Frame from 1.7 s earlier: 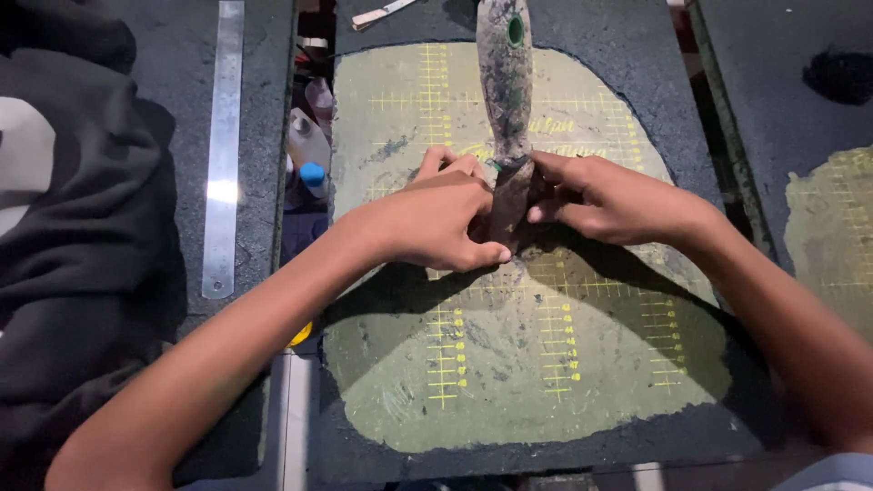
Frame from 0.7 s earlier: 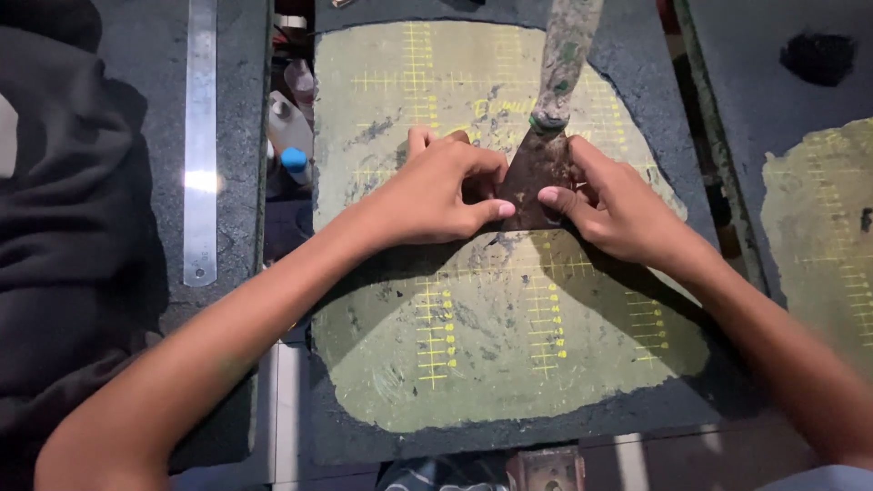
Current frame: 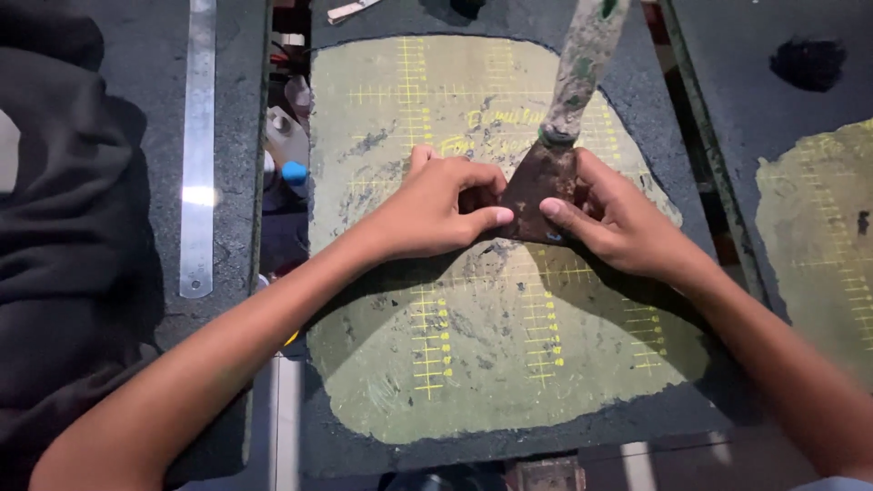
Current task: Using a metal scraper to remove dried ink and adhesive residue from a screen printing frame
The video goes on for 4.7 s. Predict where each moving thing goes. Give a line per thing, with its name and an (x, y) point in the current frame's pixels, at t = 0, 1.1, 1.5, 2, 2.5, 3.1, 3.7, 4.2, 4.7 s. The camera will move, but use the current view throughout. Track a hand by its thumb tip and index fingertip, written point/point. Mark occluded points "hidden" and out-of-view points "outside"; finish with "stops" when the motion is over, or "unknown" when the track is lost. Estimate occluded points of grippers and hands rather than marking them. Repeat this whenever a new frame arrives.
metal scraper with paint-crusted green handle: (561, 124) (552, 139) (552, 135) (493, 119) (444, 149) (524, 114) (655, 186) (668, 203) (665, 200)
left hand: (505, 218)/(501, 212) (509, 236)/(493, 236) (508, 241)/(489, 239) (488, 231)/(457, 235) (474, 240)/(445, 245) (509, 227)/(497, 229) (560, 231)/(563, 220) (563, 237)/(560, 226) (565, 227)/(560, 221)
right hand: (546, 205)/(544, 190) (541, 215)/(525, 194) (540, 207)/(537, 198) (509, 189)/(524, 174) (492, 200)/(466, 167) (538, 191)/(541, 177) (602, 253)/(623, 243) (604, 259)/(630, 255) (593, 262)/(619, 257)

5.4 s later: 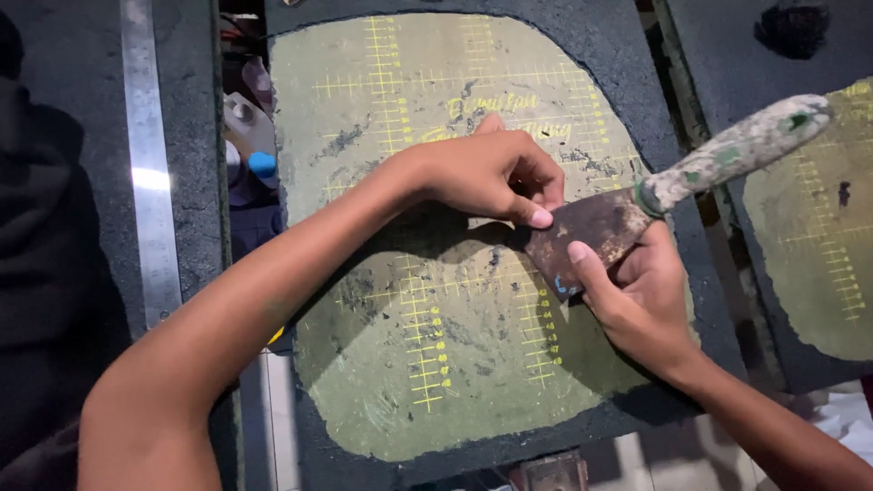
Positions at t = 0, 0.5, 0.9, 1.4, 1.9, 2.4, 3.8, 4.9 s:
metal scraper with paint-crusted green handle: (657, 192) (641, 199) (643, 195) (633, 189) (613, 180) (590, 108) (574, 143) (569, 127)
left hand: (552, 231)/(545, 222) (536, 239)/(533, 229) (538, 233)/(532, 224) (528, 242)/(521, 233) (514, 243)/(509, 229) (514, 206)/(499, 190) (514, 231)/(488, 221) (520, 218)/(490, 219)
right hand: (596, 243)/(620, 244) (576, 252)/(605, 254) (578, 255)/(600, 252) (560, 246)/(580, 232) (554, 246)/(563, 230) (561, 193)/(574, 175) (556, 228)/(544, 171) (557, 205)/(571, 186)

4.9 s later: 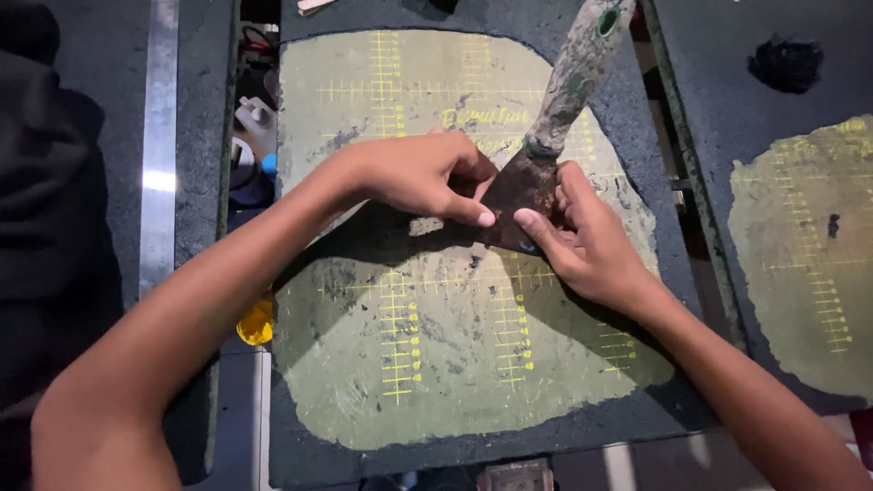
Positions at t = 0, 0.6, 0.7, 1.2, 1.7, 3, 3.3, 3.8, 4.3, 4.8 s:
metal scraper with paint-crusted green handle: (546, 140) (533, 150) (537, 148) (533, 155) (533, 156) (543, 157) (551, 152) (548, 154) (546, 154) (553, 157)
left hand: (494, 222)/(467, 223) (489, 246)/(459, 237) (495, 241)/(464, 232) (490, 248)/(464, 236) (487, 244)/(464, 238) (494, 241)/(472, 232) (504, 232)/(478, 230) (502, 236)/(482, 234) (502, 236)/(478, 232) (508, 240)/(488, 238)
right hand: (535, 215)/(549, 198) (531, 223)/(541, 208) (535, 225)/(544, 208) (531, 232)/(545, 217) (534, 232)/(538, 214) (534, 231)/(540, 225) (533, 221)/(541, 216) (526, 223)/(544, 217) stops

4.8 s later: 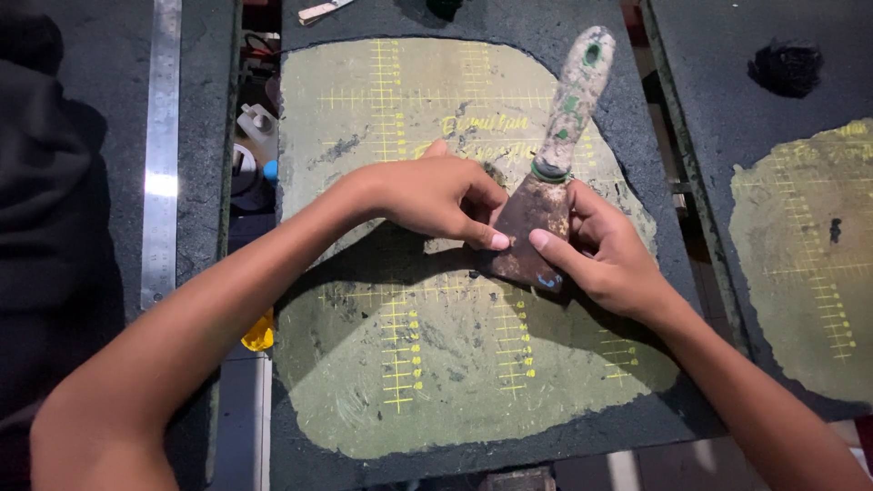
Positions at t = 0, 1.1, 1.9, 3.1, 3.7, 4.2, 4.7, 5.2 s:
metal scraper with paint-crusted green handle: (554, 164) (576, 173) (574, 176) (571, 195) (601, 180) (580, 149) (544, 175) (537, 181)
left hand: (510, 247)/(489, 245) (514, 239)/(497, 243) (512, 242)/(494, 241) (495, 263)/(480, 252) (493, 251)/(472, 242) (496, 225)/(501, 212) (494, 245)/(499, 232) (494, 253)/(479, 254)
right hand: (532, 231)/(550, 226) (537, 240)/(565, 239) (540, 246)/(568, 244) (536, 261)/(548, 261) (540, 236)/(546, 218) (532, 210)/(538, 192) (514, 247)/(519, 213) (519, 252)/(527, 232)

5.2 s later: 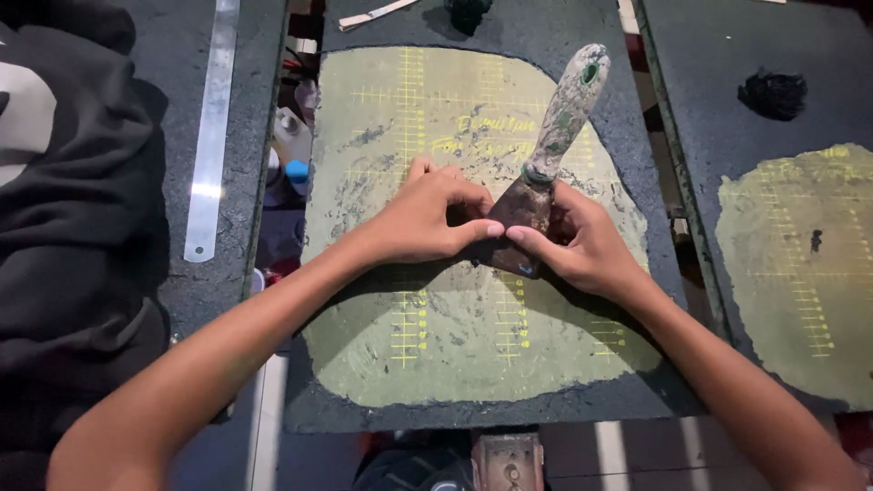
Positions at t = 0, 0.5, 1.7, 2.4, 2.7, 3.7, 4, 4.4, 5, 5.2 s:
left hand: (500, 227)/(487, 230) (504, 231)/(488, 231) (499, 236)/(478, 247) (503, 225)/(491, 237) (500, 228)/(485, 242) (498, 224)/(484, 233) (500, 237)/(479, 246) (491, 236)/(473, 244) (494, 219)/(480, 229) (493, 228)/(477, 242)
right hand: (522, 232)/(531, 216) (527, 232)/(538, 217) (521, 241)/(540, 233) (516, 229)/(550, 230) (509, 233)/(547, 233) (517, 229)/(542, 225) (508, 239)/(538, 231) (515, 238)/(549, 236) (524, 222)/(543, 221) (506, 229)/(522, 222)

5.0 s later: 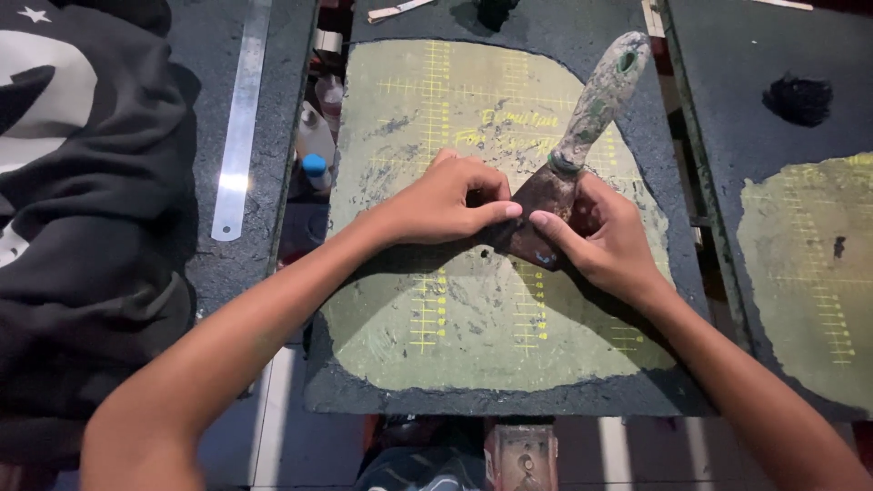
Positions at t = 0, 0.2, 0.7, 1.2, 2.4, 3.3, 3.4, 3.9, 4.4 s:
metal scraper with paint-crusted green handle: (569, 155) (567, 160) (502, 145) (543, 136) (528, 162) (529, 161) (528, 164) (521, 154) (517, 95)
left hand: (517, 209)/(503, 220) (517, 218)/(499, 232) (487, 228)/(457, 224) (510, 219)/(488, 230) (487, 226)/(471, 228) (485, 229)/(462, 226) (483, 232)/(461, 225) (454, 197)/(440, 199) (470, 155)/(476, 133)
right hand: (545, 215)/(565, 215) (530, 220)/(545, 214) (506, 210)/(524, 192) (520, 203)/(525, 181) (507, 209)/(510, 198) (504, 206)/(507, 201) (500, 203)/(504, 199) (516, 180)/(514, 182) (491, 148)/(507, 133)

